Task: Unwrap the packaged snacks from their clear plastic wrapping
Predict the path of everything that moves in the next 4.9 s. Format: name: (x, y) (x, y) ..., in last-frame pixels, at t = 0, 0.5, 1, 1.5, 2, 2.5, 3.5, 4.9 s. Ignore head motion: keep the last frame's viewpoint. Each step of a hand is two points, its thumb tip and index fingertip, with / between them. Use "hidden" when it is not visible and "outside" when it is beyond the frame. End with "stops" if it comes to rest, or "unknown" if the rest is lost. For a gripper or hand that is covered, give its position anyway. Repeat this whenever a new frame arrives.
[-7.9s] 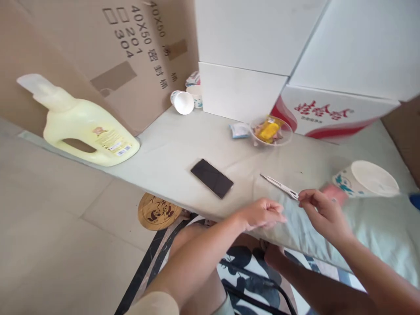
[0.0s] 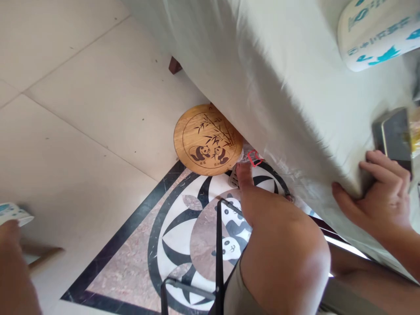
white paper cup with teal leaves: (381, 31) (381, 31) (381, 31) (381, 31) (381, 31) (381, 31) (381, 31) outside
right hand: (326, 186)/(358, 163) (337, 180)/(349, 155) outside outside outside outside outside outside

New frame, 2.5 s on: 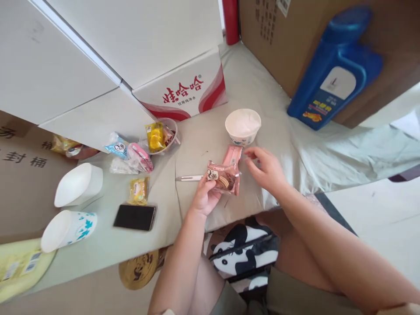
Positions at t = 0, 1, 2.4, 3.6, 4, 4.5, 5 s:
white paper cup with teal leaves: (69, 229) (69, 229) (54, 245) (197, 130) stops
brown snack packet: (223, 179) (189, 180) (190, 188) (184, 186) (157, 182) (159, 187) (143, 179)
white utility knife: (190, 179) (190, 179) hidden hidden (187, 184) (181, 189) (184, 186)
clear plastic wrap sheet: hidden hidden hidden (182, 184) (152, 181) (156, 187) (140, 179)
left hand: (219, 181)/(219, 172) (184, 185)/(193, 174) (81, 235)/(56, 253) (184, 195)/(190, 187) (154, 189)/(156, 179) (163, 195)/(155, 182) (152, 186)/(138, 178)
right hand: (244, 161)/(239, 157) (227, 102)/(232, 102) (188, 196)/(194, 188) (195, 202)/(183, 192) (201, 186)/(197, 177) (197, 192)/(201, 189) (204, 187)/(199, 180)

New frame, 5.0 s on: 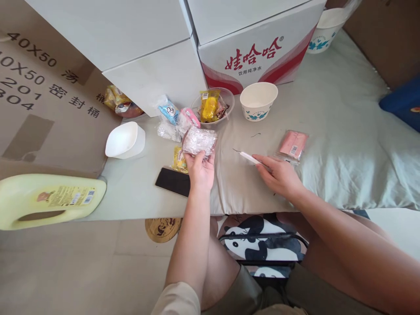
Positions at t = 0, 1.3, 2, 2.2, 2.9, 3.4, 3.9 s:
brown snack packet: (199, 142) (237, 168) (240, 164) (239, 163) (239, 168) (240, 174) (239, 176)
clear plastic wrap sheet: (199, 140) (231, 162) (238, 165) (237, 163) (239, 169) (239, 183) (236, 180)
left hand: (209, 151)/(193, 140) (220, 155)/(215, 157) (210, 158)/(207, 157) (213, 160)/(207, 150) (217, 170)/(217, 170) (226, 177)/(229, 165) (230, 168)/(230, 165)
right hand: (259, 165)/(251, 157) (256, 169)/(250, 168) (276, 162)/(274, 165) (270, 162)/(266, 153) (263, 177)/(258, 179) (257, 178)/(252, 175) (246, 185)/(246, 185)

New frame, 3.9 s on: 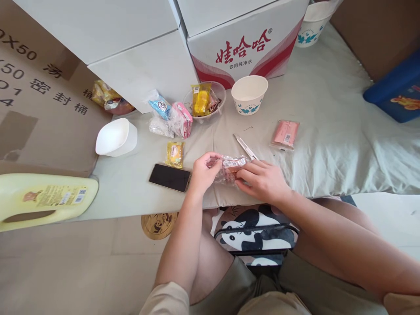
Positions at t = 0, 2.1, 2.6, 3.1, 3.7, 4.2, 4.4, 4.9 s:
brown snack packet: (231, 168) hidden hidden hidden (216, 99) stops
clear plastic wrap sheet: (228, 172) (230, 169) (230, 172) (234, 174) (231, 173) (241, 174) (242, 170) (246, 170)
left hand: (222, 161)/(222, 158) (215, 162)/(221, 163) (215, 164)/(219, 167) (217, 166)/(222, 168) (216, 161)/(220, 154) (231, 155)/(233, 157) (233, 156)/(235, 158) (235, 158)/(235, 157)

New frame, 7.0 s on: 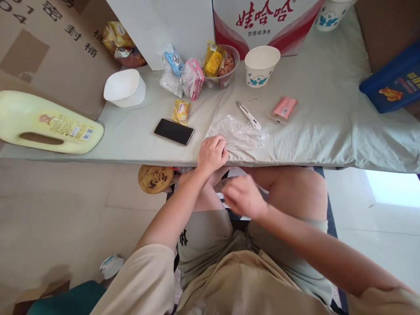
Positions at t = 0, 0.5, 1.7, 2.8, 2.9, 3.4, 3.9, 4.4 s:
clear plastic wrap sheet: (243, 136) (243, 136) (243, 136) (231, 133) (233, 132) (233, 135) (237, 139) (236, 141)
left hand: (224, 150)/(227, 147) (227, 149)/(230, 145) (217, 152)/(217, 153) (213, 149)/(213, 134) (213, 148)/(214, 133) (203, 129)/(202, 137) (205, 139)/(206, 140) (203, 130)/(202, 132)
right hand: (226, 196)/(223, 194) (233, 266)/(227, 253) (224, 225)/(228, 221) (252, 143)/(253, 135) (254, 141)/(259, 126) (265, 134)/(273, 121) (274, 144)/(274, 126) (268, 149)/(267, 136)

